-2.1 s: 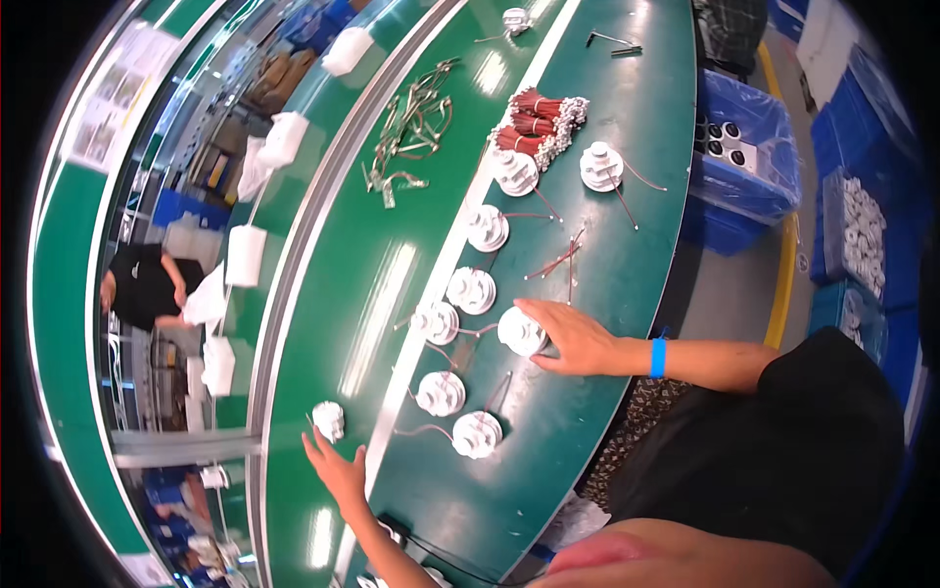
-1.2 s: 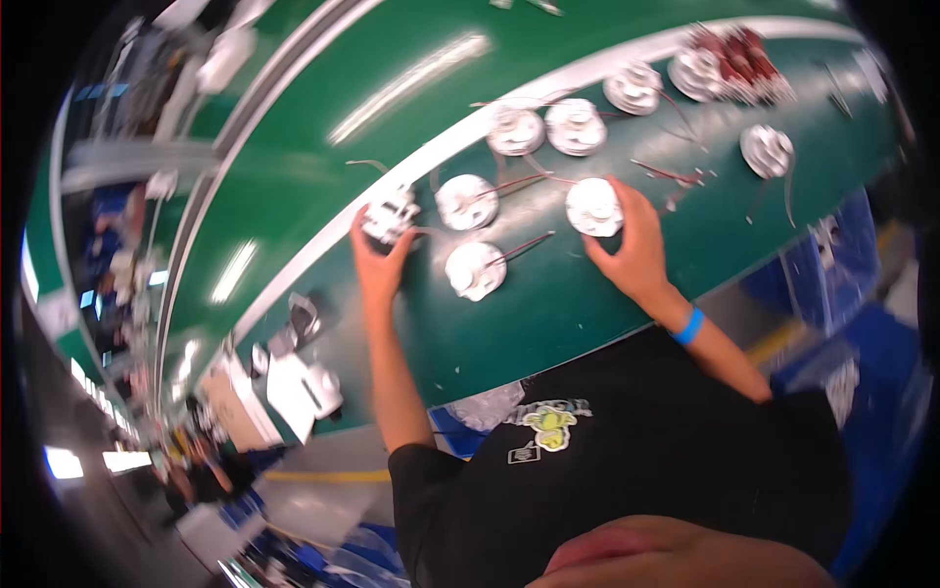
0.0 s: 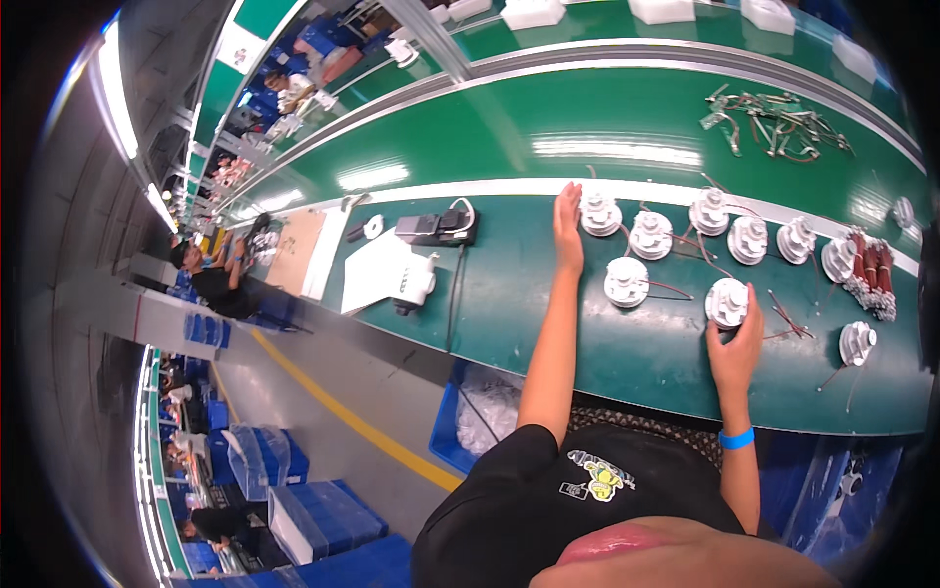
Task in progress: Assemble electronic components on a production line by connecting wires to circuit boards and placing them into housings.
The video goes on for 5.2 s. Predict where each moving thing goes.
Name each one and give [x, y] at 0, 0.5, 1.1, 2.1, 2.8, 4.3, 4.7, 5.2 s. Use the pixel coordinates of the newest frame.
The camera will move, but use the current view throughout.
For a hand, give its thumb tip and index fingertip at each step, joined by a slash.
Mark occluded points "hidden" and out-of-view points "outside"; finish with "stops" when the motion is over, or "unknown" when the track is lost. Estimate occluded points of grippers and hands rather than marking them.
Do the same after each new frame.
white round housing with wires: [599, 212] [610, 208] [615, 208] [608, 208] [678, 198] [759, 212] stops
white round housing with wires: [727, 301] [725, 299] [732, 298] [728, 301] [727, 313] [750, 344] [747, 349] [744, 358]
white round housing with wires: [651, 235] [651, 235] [651, 235] [651, 235] [672, 244] [752, 248] stops
white round housing with wires: [626, 281] [626, 281] [626, 281] [626, 281] [662, 286] [746, 289] stops
white round housing with wires: [709, 212] [709, 212] [709, 212] [709, 212] [713, 209] [785, 239] stops
bunch of wired green circuit boards: [774, 125] [774, 125] [774, 125] [774, 125] [774, 125] [774, 125] [632, 90] [617, 90]
left hand: [558, 200]/[570, 184] [578, 187]/[598, 181] [591, 183]/[611, 183] [580, 189]/[597, 184] [662, 165]/[676, 162] [655, 100]/[646, 98] [589, 112]/[548, 99] [520, 88]/[524, 92]
right hand: [717, 324]/[750, 284] [713, 320]/[750, 278] [716, 317]/[752, 281] [713, 322]/[760, 282] [715, 331]/[754, 299] [724, 357]/[788, 326] [729, 356]/[785, 327] [721, 375]/[771, 344]

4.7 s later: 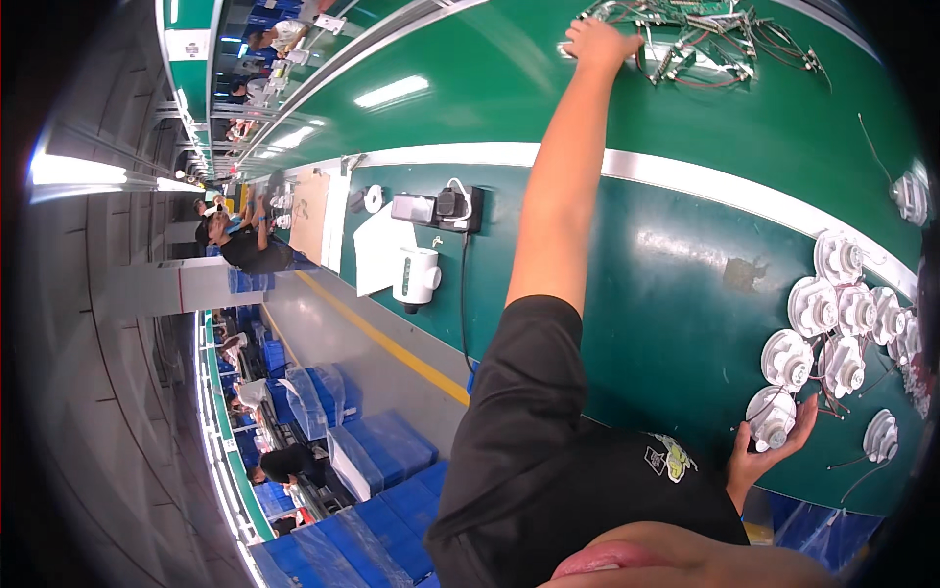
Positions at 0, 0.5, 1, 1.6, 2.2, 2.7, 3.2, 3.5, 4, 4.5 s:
white round housing with wires: [771, 416] [766, 420] [764, 437] [769, 425] [777, 413] [773, 416] [773, 412] [774, 406] [784, 407] [787, 419]
bunch of wired green circuit boards: [698, 41] [666, 29] [678, 42] [769, 64] [732, 157] [732, 157] [704, 172] [681, 255] [692, 266] [697, 279]
left hand: [634, 36]/[578, 18] [536, 9]/[544, 12] outside [757, 43]/[726, 17] [636, 90]/[632, 84] [603, 24]/[567, 27] [653, 108]/[663, 88] [646, 213]/[663, 194] [741, 58]/[719, 20] [730, 121]/[713, 101]
right hand: [749, 417]/[818, 407] [733, 436]/[800, 410] [755, 447]/[800, 431] [735, 445]/[796, 420] [752, 425]/[813, 404] [746, 424]/[812, 408] [747, 414]/[809, 399] [745, 410]/[808, 394] [772, 406]/[827, 389] [775, 420]/[825, 404]

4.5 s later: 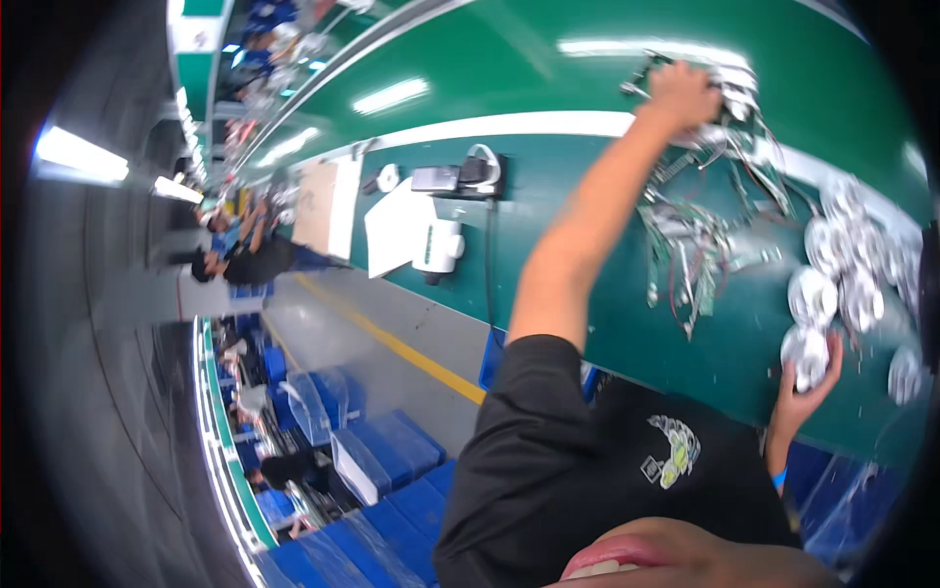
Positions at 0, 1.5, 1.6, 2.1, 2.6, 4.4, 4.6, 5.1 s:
white round housing with wires: [805, 356] [800, 341] [803, 344] [796, 338] [801, 349] stops
white round housing with wires: [737, 91] [737, 91] [737, 91] [588, 75] [679, 321] [730, 347] [734, 354] [743, 362]
bunch of wired green circuit boards: [702, 235] [632, 265] [626, 247] stops
left hand: [716, 94]/[699, 79] [635, 171]/[632, 142] [624, 131]/[619, 103] [576, 86]/[595, 46] [699, 370]/[696, 302] [728, 381]/[731, 316] [729, 387]/[743, 329] [741, 397]/[758, 332]
right hand: [793, 360]/[838, 337] [778, 346]/[828, 324] [778, 348]/[829, 328] [770, 340]/[825, 319] [824, 382]/[849, 370] [764, 414]/[761, 401] [768, 418]/[768, 405] [753, 405]/[760, 392]

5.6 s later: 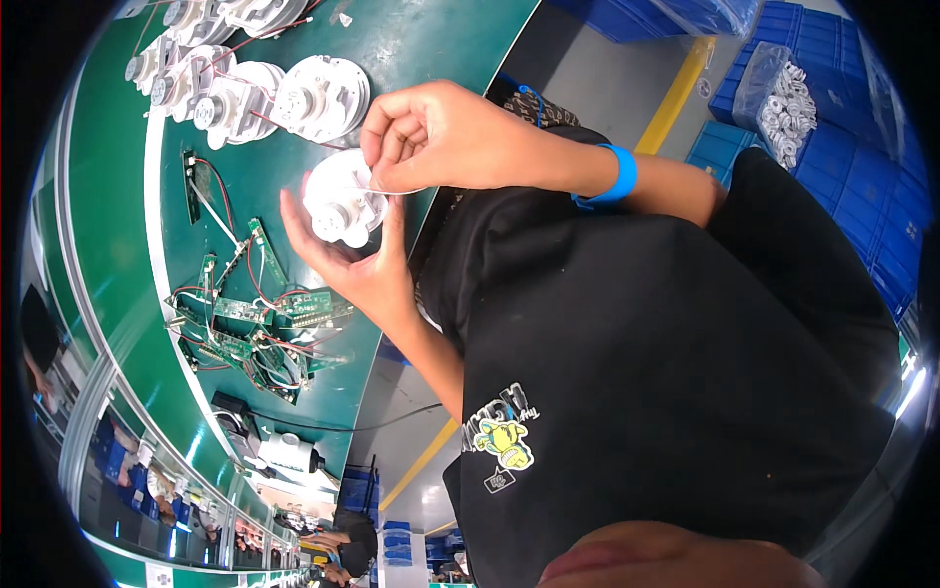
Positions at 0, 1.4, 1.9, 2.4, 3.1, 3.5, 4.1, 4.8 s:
wired pair of green circuit boards: hidden [288, 310] [280, 290] [284, 291] [300, 308] [311, 308] [307, 245] [345, 258]
left hand: [393, 192]/[290, 190] [306, 285]/[262, 298] [277, 314]/[269, 310] [259, 322]/[271, 293] [329, 316]/[267, 287] [307, 314]/[287, 296] [296, 329]/[297, 321] [342, 325]/[340, 300]
right hand: [383, 187]/[378, 167] [458, 138]/[445, 121] [406, 105]/[377, 89] [441, 104]/[439, 61] [319, 316]/[314, 298] [292, 309]/[279, 297] [232, 249]/[236, 267] [277, 317]/[291, 297]

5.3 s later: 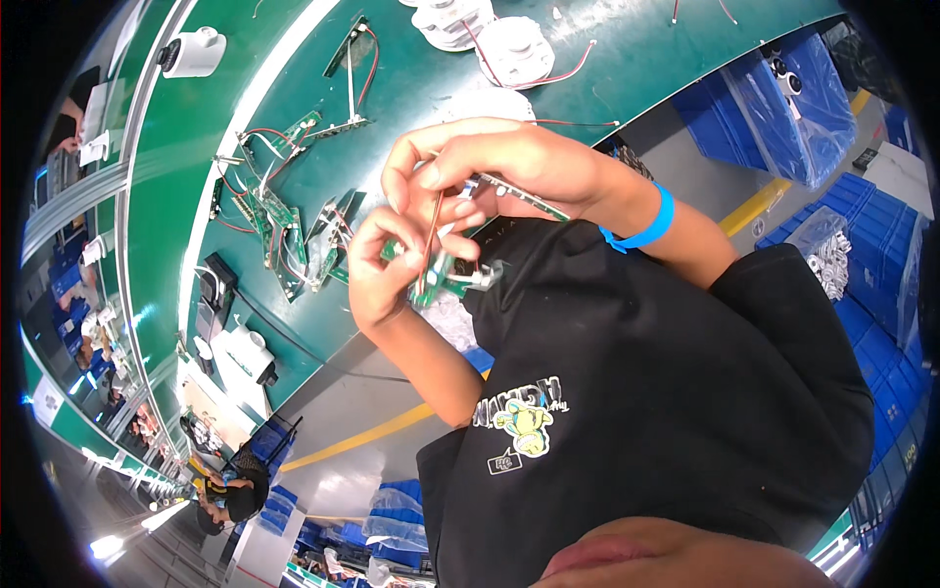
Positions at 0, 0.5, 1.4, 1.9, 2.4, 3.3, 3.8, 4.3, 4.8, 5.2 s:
white round housing with wires: hidden outside [256, 30] outside outside hidden hidden hidden hidden hidden
wired pair of green circuit boards: [470, 220] [486, 239] [675, 205] [635, 202] [673, 211] [673, 194] [578, 312] [527, 329] [547, 278] [504, 219]
left hand: [415, 248]/[413, 221] [467, 194]/[455, 166] [257, 40]/[243, 24] outside outside [517, 161]/[493, 110] [443, 392]/[472, 346] [464, 234]/[529, 176] [529, 229]/[540, 190] [468, 272]/[451, 213]
right hand: [428, 190]/[404, 221] [522, 199]/[519, 249] [694, 225]/[673, 226] [657, 214]/[634, 221] [692, 221]/[673, 225] [707, 233]/[689, 223] [588, 272]/[540, 250] [521, 283]/[471, 292] [576, 152]/[587, 108] [614, 53]/[586, 42]

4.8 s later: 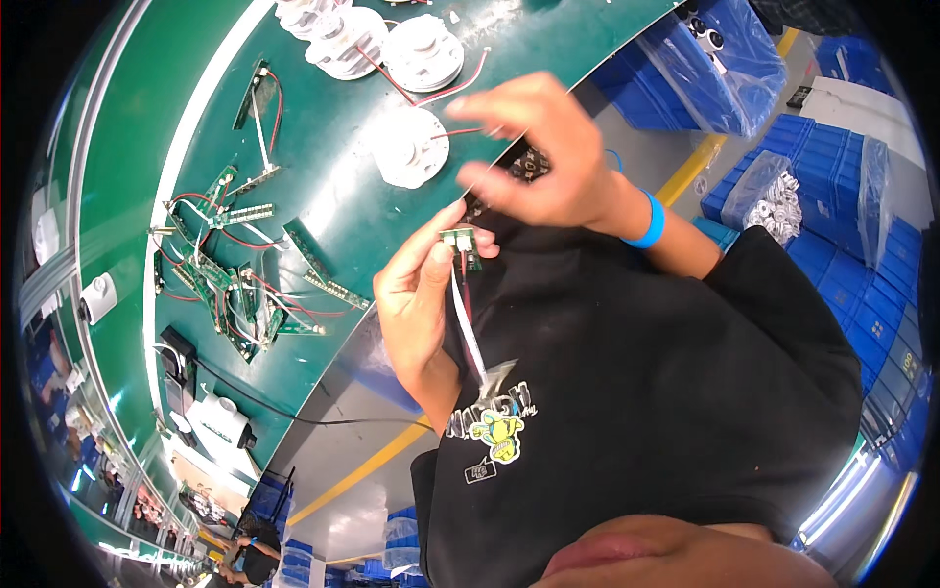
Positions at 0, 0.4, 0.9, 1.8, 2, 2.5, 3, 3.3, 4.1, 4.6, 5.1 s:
wired pair of green circuit boards: [470, 287] [417, 238] [409, 269] [383, 228] [381, 226] [380, 221] [381, 223] [379, 224] [380, 225] [385, 230] [416, 253]
left hand: [441, 244]/[450, 201] [391, 296]/[367, 242] [342, 304]/[341, 259] [362, 245]/[354, 202] [364, 241]/[360, 197] [363, 241]/[359, 196] [369, 242]/[358, 198] [377, 243]/[362, 202] [371, 241]/[361, 202] [373, 244]/[358, 203] [357, 236]/[364, 189]
right hand: [473, 158]/[472, 114] [500, 51]/[473, 46] [455, 72]/[427, 75] [404, 222]/[395, 208] [407, 228]/[417, 209] [408, 227]/[414, 206] [427, 231]/[435, 215] [417, 238]/[420, 216] [396, 213]/[392, 206] [399, 222]/[392, 211] [526, 158]/[515, 135]

